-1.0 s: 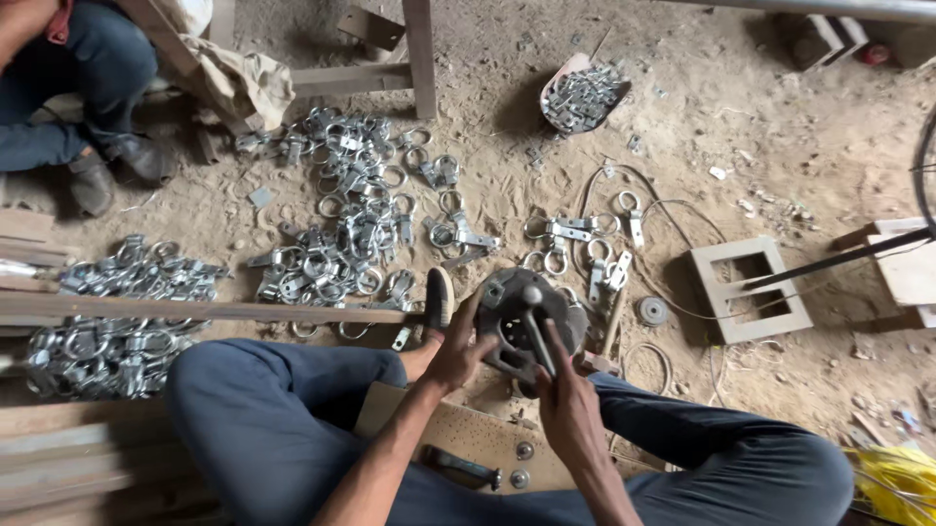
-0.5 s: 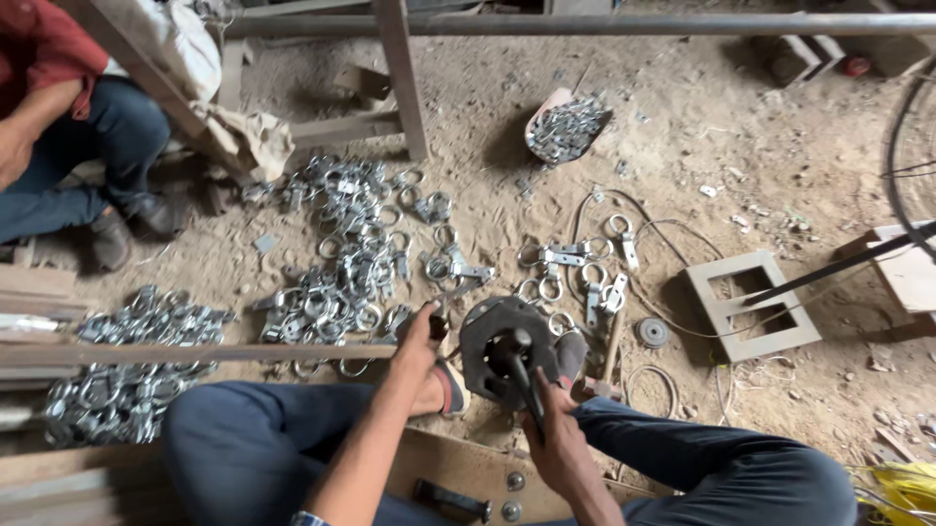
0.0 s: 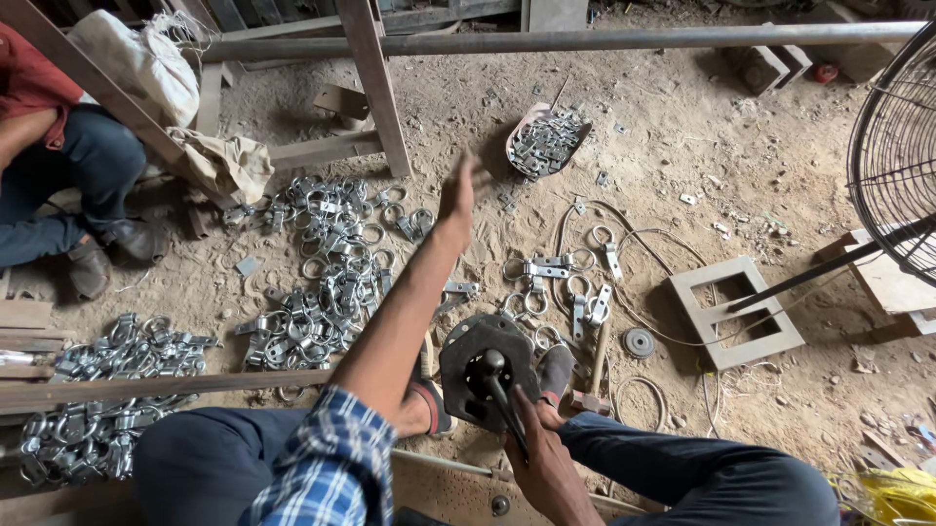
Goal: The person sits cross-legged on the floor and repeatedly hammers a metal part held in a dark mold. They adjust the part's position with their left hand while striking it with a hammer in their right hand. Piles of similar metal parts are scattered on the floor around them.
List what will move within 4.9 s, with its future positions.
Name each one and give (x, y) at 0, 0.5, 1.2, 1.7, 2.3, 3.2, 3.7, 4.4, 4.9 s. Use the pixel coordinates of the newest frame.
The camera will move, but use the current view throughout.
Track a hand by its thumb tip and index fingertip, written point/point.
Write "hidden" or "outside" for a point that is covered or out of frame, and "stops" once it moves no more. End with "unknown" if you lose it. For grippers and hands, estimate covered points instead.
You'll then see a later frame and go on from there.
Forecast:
dark metal rod with rounded head: (513, 419) (514, 437) (526, 450) (526, 438) (529, 436) (529, 435) (515, 441) stops
left hand: (469, 158)/(482, 170) (451, 363)/(451, 342) (432, 364)/(429, 347) (443, 364)/(428, 342) (442, 363)/(428, 339) (442, 362)/(425, 338) (440, 359)/(430, 339) (446, 359)/(442, 348) (446, 359)/(446, 347)
right hand: (506, 439)/(525, 386) (490, 433)/(539, 375) (495, 394)/(515, 417) (484, 396)/(526, 375) (491, 394)/(527, 394) (492, 395)/(522, 404) (484, 395)/(524, 376) stops

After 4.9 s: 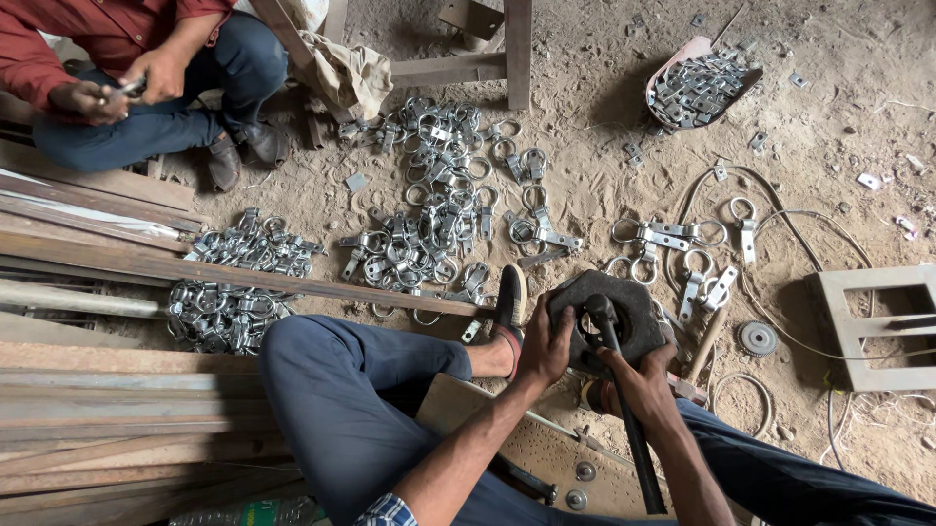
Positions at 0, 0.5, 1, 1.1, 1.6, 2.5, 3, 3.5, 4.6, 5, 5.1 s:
dark hexagonal metal mold: (604, 319) (604, 318) (604, 317) (604, 317) (603, 318) (601, 317) (590, 319) (593, 315) (622, 325) stops
dark metal rod with rounded head: (629, 408) (630, 407) (629, 406) (629, 406) (628, 408) (624, 406) (614, 402) (623, 397) (655, 407) stops
left hand: (570, 308)/(567, 296) (570, 308)/(565, 296) (570, 308)/(563, 294) (570, 308)/(563, 295) (569, 309)/(566, 298) (566, 308)/(562, 295) (553, 308)/(537, 292) (553, 309)/(531, 295) (629, 295)/(624, 269) (639, 300)/(634, 274) (639, 301)/(636, 274)
right hand: (605, 351)/(649, 346) (606, 353)/(648, 344) (605, 355)/(649, 346) (605, 354)/(649, 346) (606, 352)/(647, 347) (603, 352)/(647, 345) (595, 352)/(651, 344) (600, 343)/(645, 337) (900, 490)/outside (891, 466)/outside (870, 453)/(908, 470)

